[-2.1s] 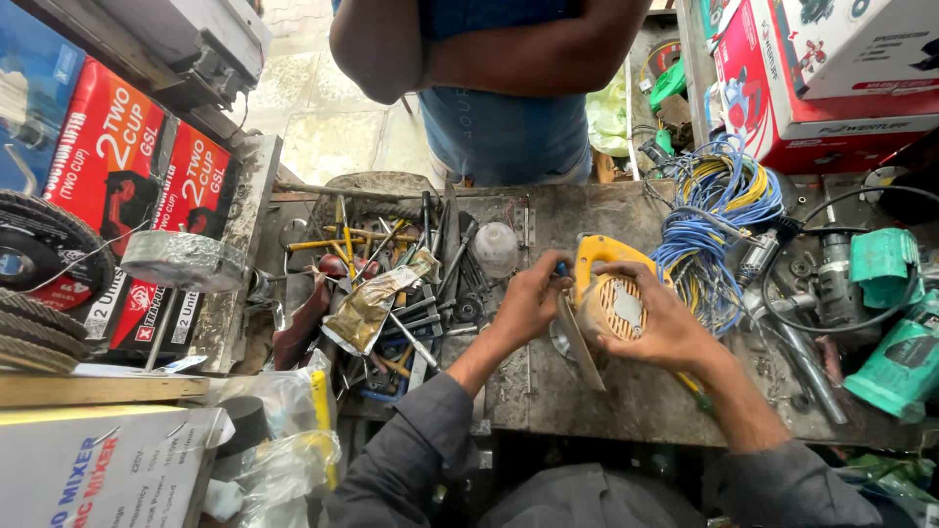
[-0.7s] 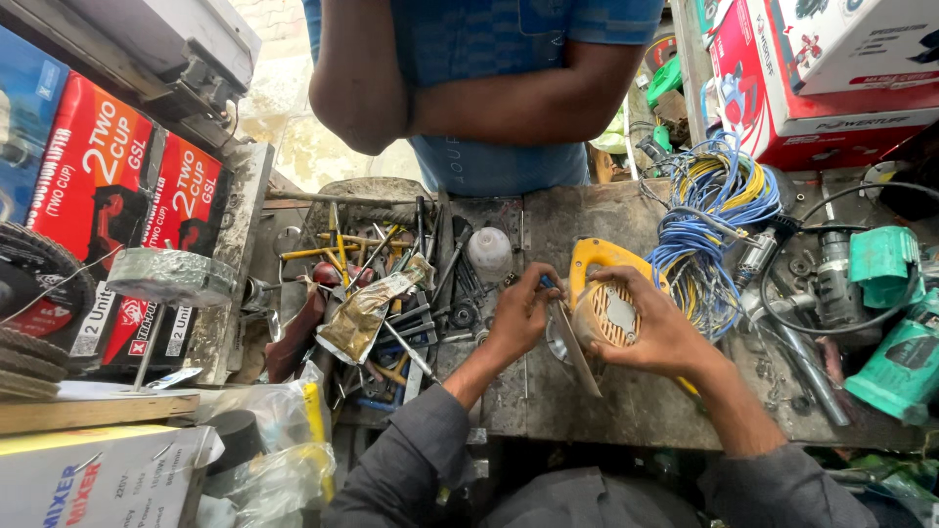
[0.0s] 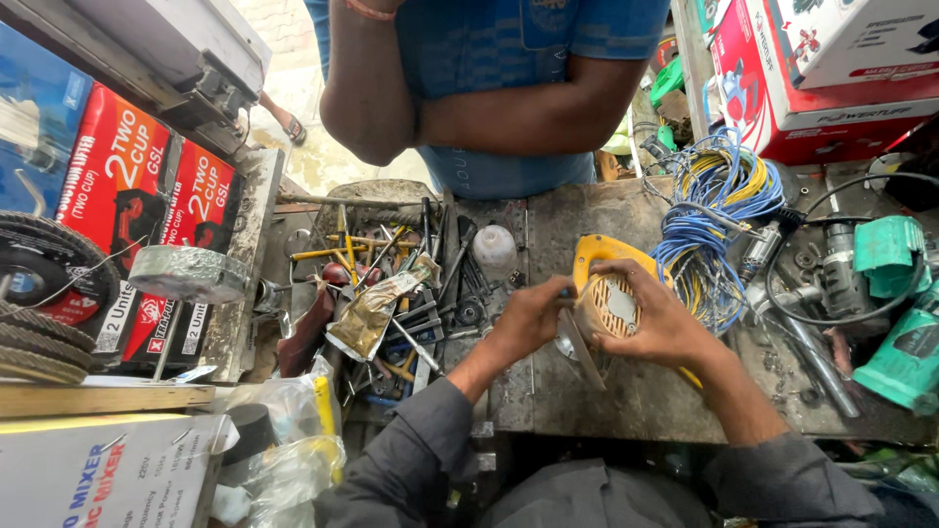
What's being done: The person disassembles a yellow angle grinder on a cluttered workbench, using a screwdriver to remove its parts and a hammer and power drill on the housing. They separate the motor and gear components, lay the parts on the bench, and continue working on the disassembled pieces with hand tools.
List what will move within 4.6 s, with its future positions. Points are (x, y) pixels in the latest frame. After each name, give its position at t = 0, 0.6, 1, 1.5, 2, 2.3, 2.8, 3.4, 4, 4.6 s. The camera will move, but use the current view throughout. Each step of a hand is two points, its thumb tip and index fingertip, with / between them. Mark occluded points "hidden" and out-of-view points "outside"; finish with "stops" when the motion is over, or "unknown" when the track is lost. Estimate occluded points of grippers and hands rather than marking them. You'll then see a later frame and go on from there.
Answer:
blue-handled screwdriver: (566, 293) (546, 274) (570, 274) (553, 279) (563, 293) (557, 297) (558, 278) (556, 280) (559, 286) hidden
left hand: (569, 298)/(573, 284) (559, 293)/(562, 278) (573, 288)/(575, 264) (555, 291)/(559, 274) (560, 304)/(566, 287) (557, 305)/(562, 289) (564, 288)/(558, 276) (572, 289)/(557, 281) (569, 293)/(565, 273) (559, 299)/(567, 284)

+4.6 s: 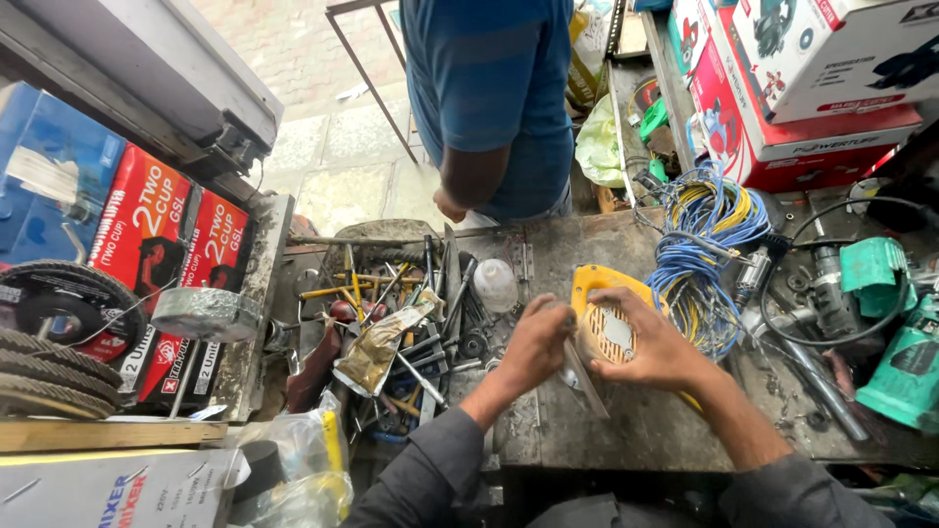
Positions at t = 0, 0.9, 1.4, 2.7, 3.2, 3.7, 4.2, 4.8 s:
blue-handled screwdriver: hidden hidden hidden hidden (539, 333) (542, 366) stops
white plastic squeeze bottle: (496, 283) (496, 283) (496, 283) (496, 283) (496, 283) (501, 277) (521, 287) (525, 287)
left hand: (560, 325)/(567, 310) (560, 319)/(564, 303) (564, 309)/(568, 290) (573, 316)/(575, 299) (543, 345)/(535, 326) (526, 296)/(481, 256) (528, 300)/(551, 276) (540, 304)/(561, 284)

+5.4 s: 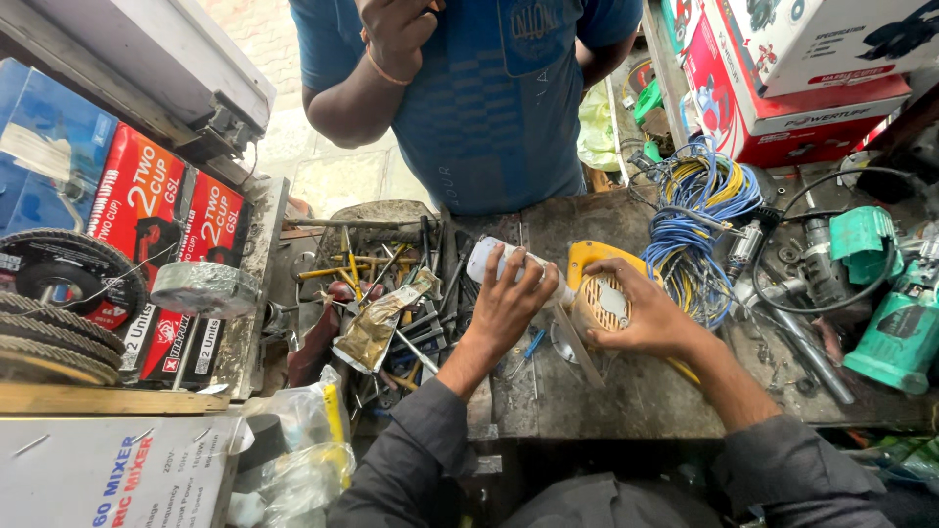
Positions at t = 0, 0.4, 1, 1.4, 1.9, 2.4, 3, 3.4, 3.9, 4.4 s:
blue-handled screwdriver: (534, 343) (534, 343) (534, 343) (542, 335) (531, 276) (546, 278) hidden hidden hidden (567, 280)
white plastic squeeze bottle: (515, 270) (510, 260) (490, 258) stops
left hand: (530, 286)/(551, 267) (520, 279)/(504, 240) (500, 277)/(469, 239) (534, 346)/(536, 326) (539, 291)/(535, 278) (549, 290)/(548, 271) (560, 303)/(570, 284) (562, 315)/(571, 296) (562, 304)/(570, 286) (569, 298)/(574, 274)

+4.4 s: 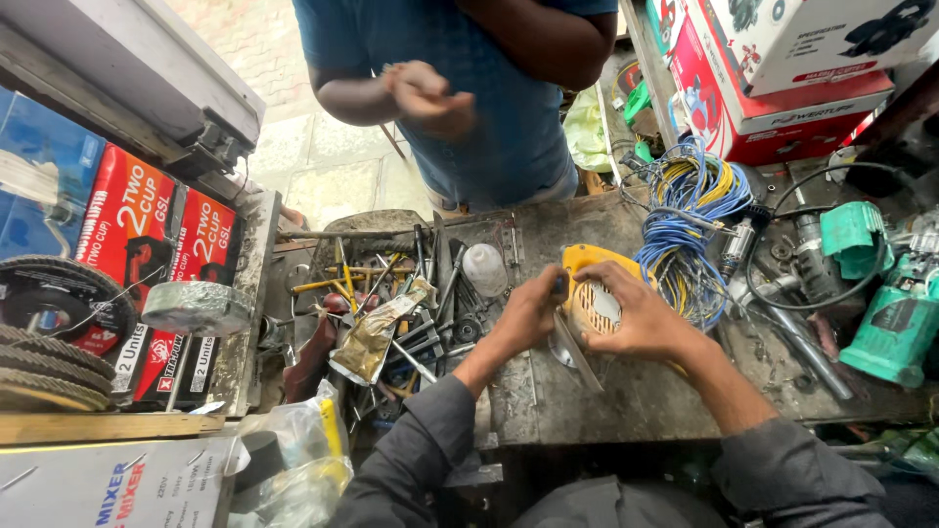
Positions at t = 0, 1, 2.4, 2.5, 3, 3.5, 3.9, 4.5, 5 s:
left hand: (562, 303)/(566, 279) (561, 309)/(565, 282) (555, 291)/(559, 269) (548, 286)/(550, 264) (548, 295)/(550, 276) (555, 305)/(561, 283) (554, 308)/(561, 287) (556, 298)/(565, 272) (562, 292)/(555, 276)

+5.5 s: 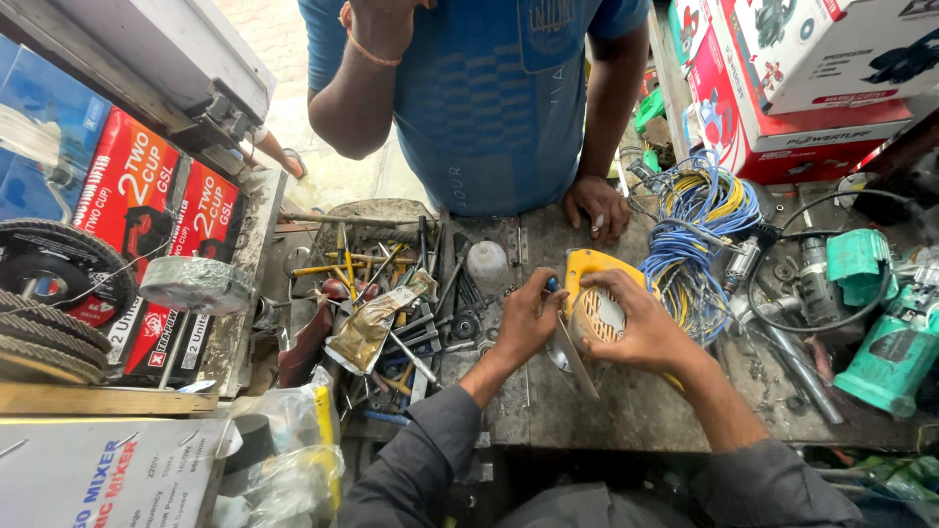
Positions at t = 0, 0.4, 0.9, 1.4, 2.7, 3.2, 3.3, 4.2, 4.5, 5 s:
left hand: (564, 292)/(556, 278) (565, 312)/(572, 288) (553, 309)/(562, 290) (544, 300)/(552, 281) (573, 322)/(576, 297) (560, 308)/(565, 288) (564, 304)/(570, 280) (567, 301)/(564, 286) (565, 306)/(569, 286) (556, 310)/(563, 294)

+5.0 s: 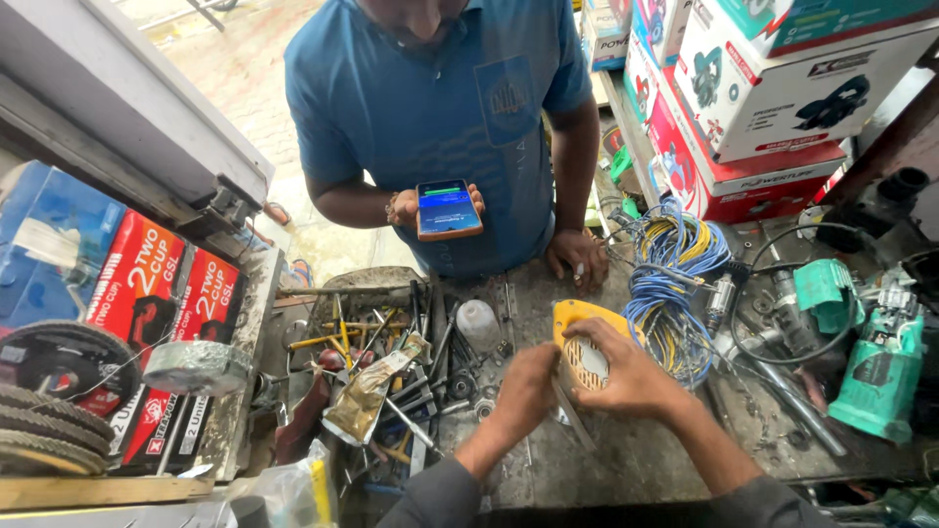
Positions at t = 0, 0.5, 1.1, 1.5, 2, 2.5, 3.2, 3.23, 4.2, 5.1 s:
blue-handled screwdriver: hidden hidden (535, 330) (535, 343) hidden hidden (540, 347) (539, 347) (538, 342) (507, 339)
left hand: (551, 363)/(555, 347) (551, 367)/(556, 343) (536, 346)/(539, 324) (538, 353)/(539, 336) (542, 373)/(557, 356) (546, 353)/(551, 331) (539, 358)/(543, 338) (540, 361)/(546, 340) (546, 349)/(542, 334) (514, 347)/(509, 333)
right hand: (576, 393)/(569, 333) (577, 393)/(570, 333) (576, 392)/(567, 332) (574, 392)/(568, 330) (586, 425)/(602, 341) (579, 423)/(593, 346) (585, 424)/(597, 347) (585, 424)/(596, 347) (586, 420)/(597, 347) (622, 415)/(648, 338)

